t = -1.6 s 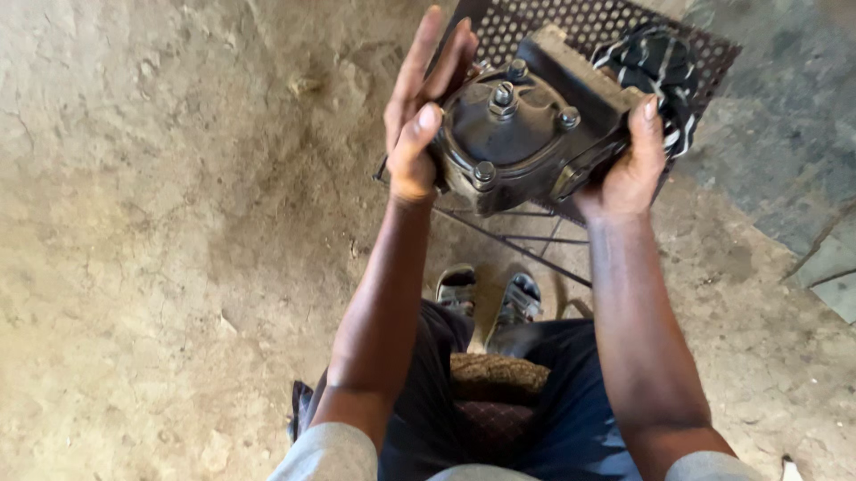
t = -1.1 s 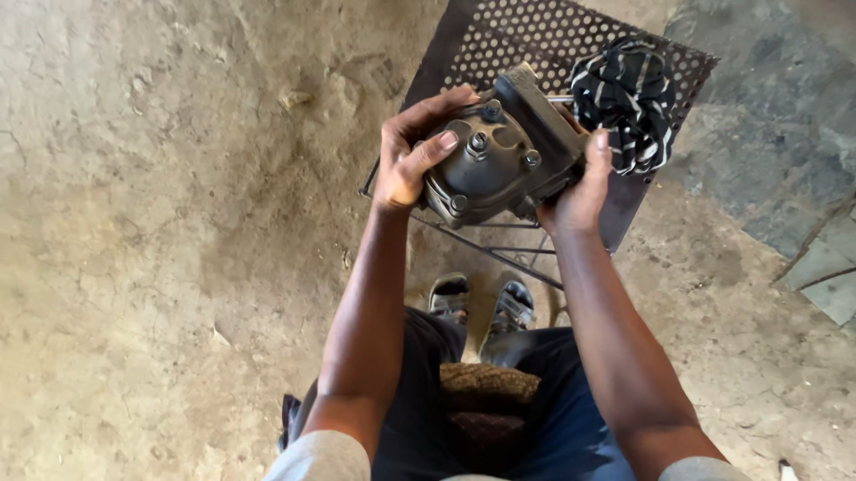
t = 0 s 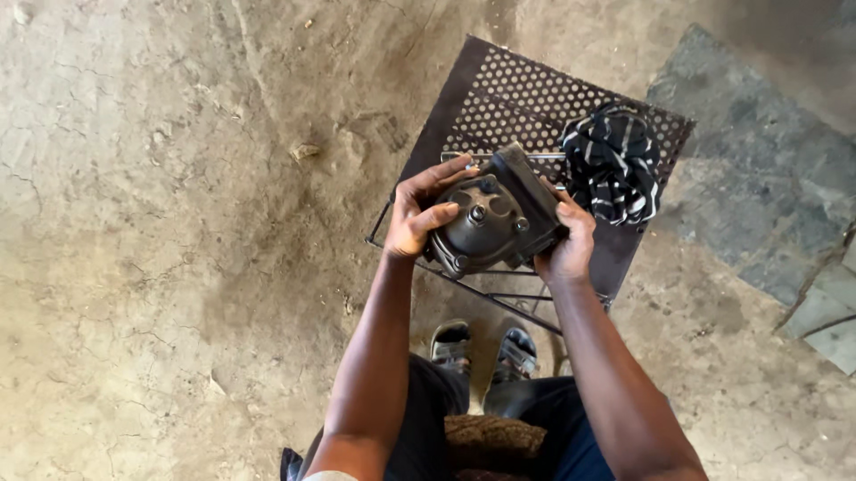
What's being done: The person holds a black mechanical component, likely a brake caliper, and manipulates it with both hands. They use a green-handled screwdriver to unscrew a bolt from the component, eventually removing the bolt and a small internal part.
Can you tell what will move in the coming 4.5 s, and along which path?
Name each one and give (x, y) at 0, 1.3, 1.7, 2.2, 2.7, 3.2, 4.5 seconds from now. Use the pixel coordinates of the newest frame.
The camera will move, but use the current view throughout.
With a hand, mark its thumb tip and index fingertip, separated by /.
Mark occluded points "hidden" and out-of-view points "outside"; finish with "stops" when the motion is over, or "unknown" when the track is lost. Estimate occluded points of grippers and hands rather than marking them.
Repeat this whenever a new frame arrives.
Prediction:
black metal mechanical housing: (492, 214) (480, 206) (475, 212) (485, 222) (465, 209) (476, 209) (486, 228)
left hand: (450, 212)/(463, 159) (441, 180)/(458, 168) (441, 200)/(447, 183) (449, 208)/(460, 197) (436, 223)/(439, 194) (465, 234)/(459, 202) (450, 211)/(451, 195)
right hand: (565, 208)/(542, 184) (547, 193)/(534, 187) (535, 198)/(523, 186) (535, 199)/(526, 191) (572, 184)/(564, 182) (552, 182)/(547, 176) (483, 255)/(503, 229)

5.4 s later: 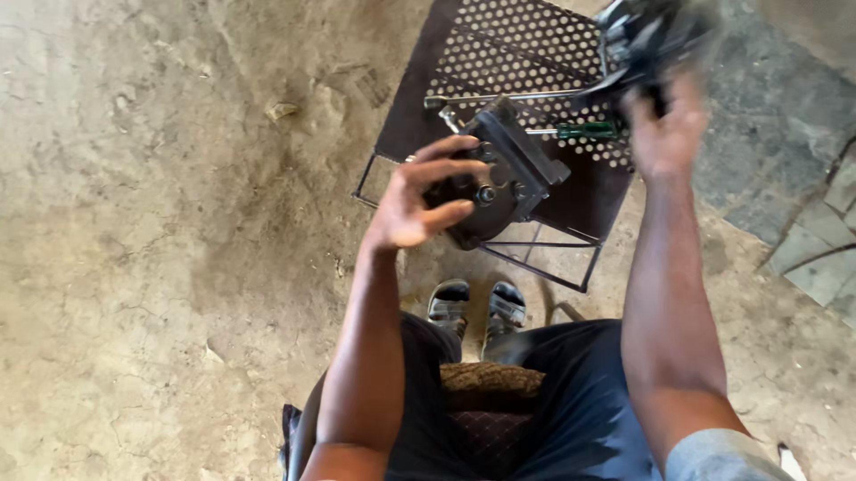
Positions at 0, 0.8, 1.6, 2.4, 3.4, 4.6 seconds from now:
black metal mechanical housing: (499, 176) (478, 172) (469, 175) stops
black cloth with white stripes: (651, 43) (599, 68) stops
left hand: (467, 213)/(479, 170) (470, 206)/(463, 163) (432, 147)/(435, 148) (439, 152)/(436, 146) (442, 158)/(437, 145) (444, 165)/(440, 147)
right hand: (633, 89)/(664, 57) (491, 205)/(503, 170) (455, 205)/(472, 162) (460, 202)/(476, 164) (467, 207)/(480, 162) (459, 208)/(470, 171)

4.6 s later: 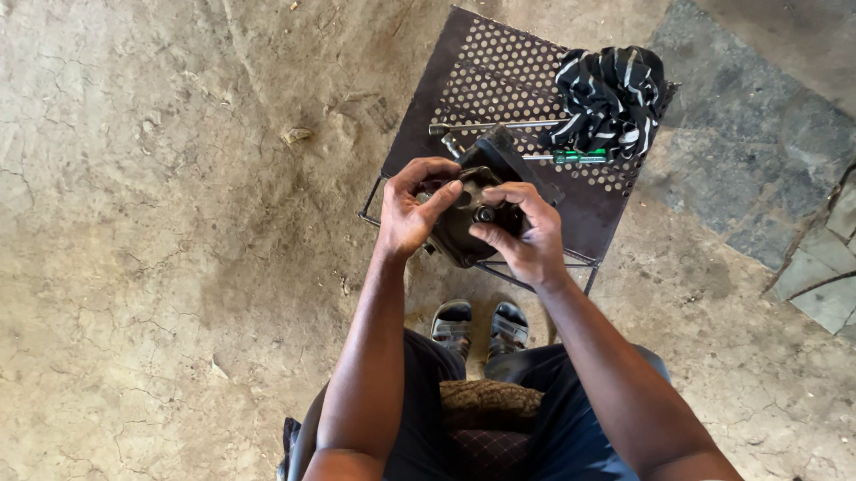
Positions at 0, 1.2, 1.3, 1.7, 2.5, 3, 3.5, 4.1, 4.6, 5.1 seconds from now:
black metal mechanical housing: (483, 198) (494, 192) (493, 192) (494, 191) (495, 192) (495, 192) (494, 192) (492, 194) (490, 200) (498, 208)
left hand: (458, 186)/(455, 169) (488, 232)/(491, 199) (495, 232)/(482, 197) (482, 229)/(484, 200) (497, 233)/(494, 197) (487, 231)/(487, 200) (483, 230)/(482, 201) (485, 231)/(484, 200) (455, 215)/(452, 199) (458, 220)/(450, 206)
right hand: (471, 228)/(483, 193) (529, 181)/(532, 165) (528, 181)/(532, 166) (526, 181)/(531, 166) (527, 184)/(532, 167) (526, 185)/(531, 167) (526, 185)/(531, 168) (526, 186)/(530, 168) (516, 212)/(532, 209) (532, 216)/(535, 212)

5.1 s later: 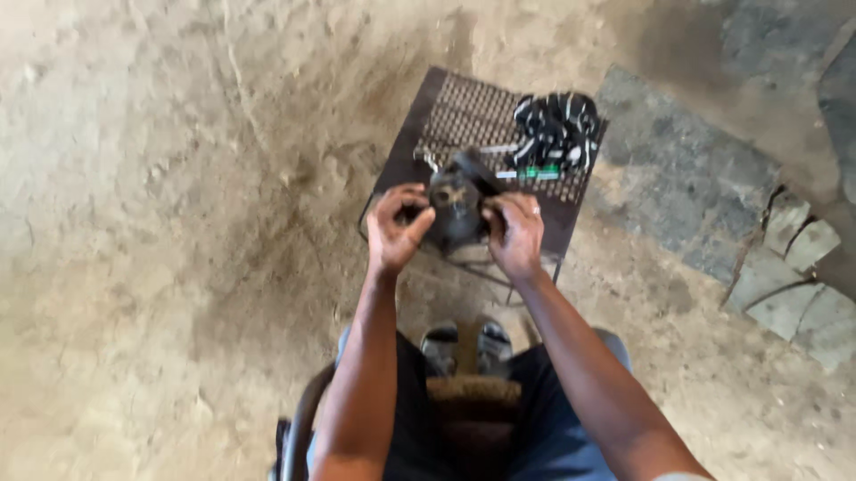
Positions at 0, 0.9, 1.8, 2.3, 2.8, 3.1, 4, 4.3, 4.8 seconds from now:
black metal mechanical housing: (461, 202) (459, 182) stops
left hand: (430, 213)/(423, 203) (447, 209)/(450, 185) (451, 210)/(447, 189) (454, 211)/(448, 189) (454, 213)/(451, 187) (455, 213)/(451, 184) (457, 214)/(450, 191) stops
right hand: (489, 209)/(490, 202) (453, 203)/(461, 184) (460, 206)/(463, 190) (466, 207)/(464, 192) (457, 211)/(465, 195) stops

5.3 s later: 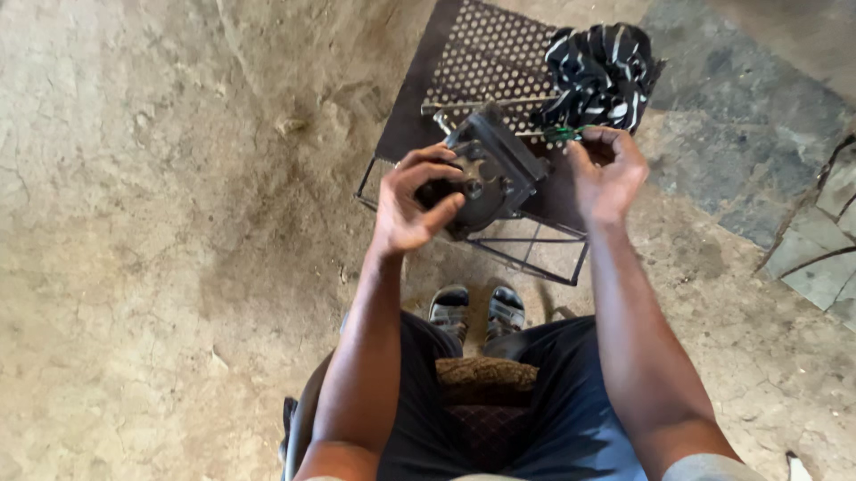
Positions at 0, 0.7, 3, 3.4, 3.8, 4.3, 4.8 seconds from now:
black metal mechanical housing: (487, 171) (491, 172) (476, 182) (451, 238) (489, 229) (485, 140) (472, 183)
right hand: (573, 140)/(583, 129) (575, 141)/(586, 134) (514, 177)/(521, 167) (502, 231)/(506, 219) (537, 224)/(540, 210) (538, 141)/(547, 128) (521, 178)/(524, 165)

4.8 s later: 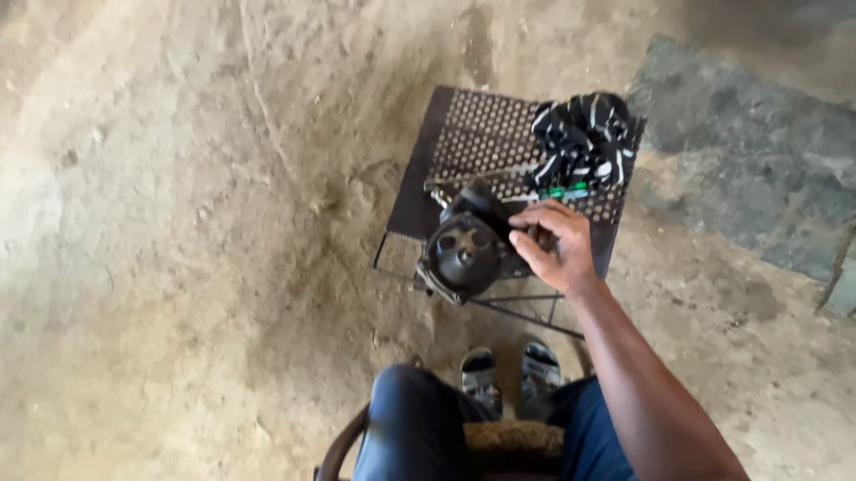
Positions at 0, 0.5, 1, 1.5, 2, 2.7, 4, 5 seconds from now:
black metal mechanical housing: (468, 242) (480, 241) (487, 235) (487, 243) stops
left hand: (487, 300)/(476, 287) (451, 276)/(447, 261) (450, 258)/(448, 240) (446, 268)/(442, 250) (448, 272)/(440, 255) (442, 277)/(442, 256) (446, 274)/(439, 252) (448, 272)/(435, 256)
right hand: (514, 235)/(517, 223) (514, 231)/(520, 219) (513, 240)/(528, 237) (507, 248)/(528, 243) (513, 259)/(510, 248) (513, 260)/(517, 247) stops

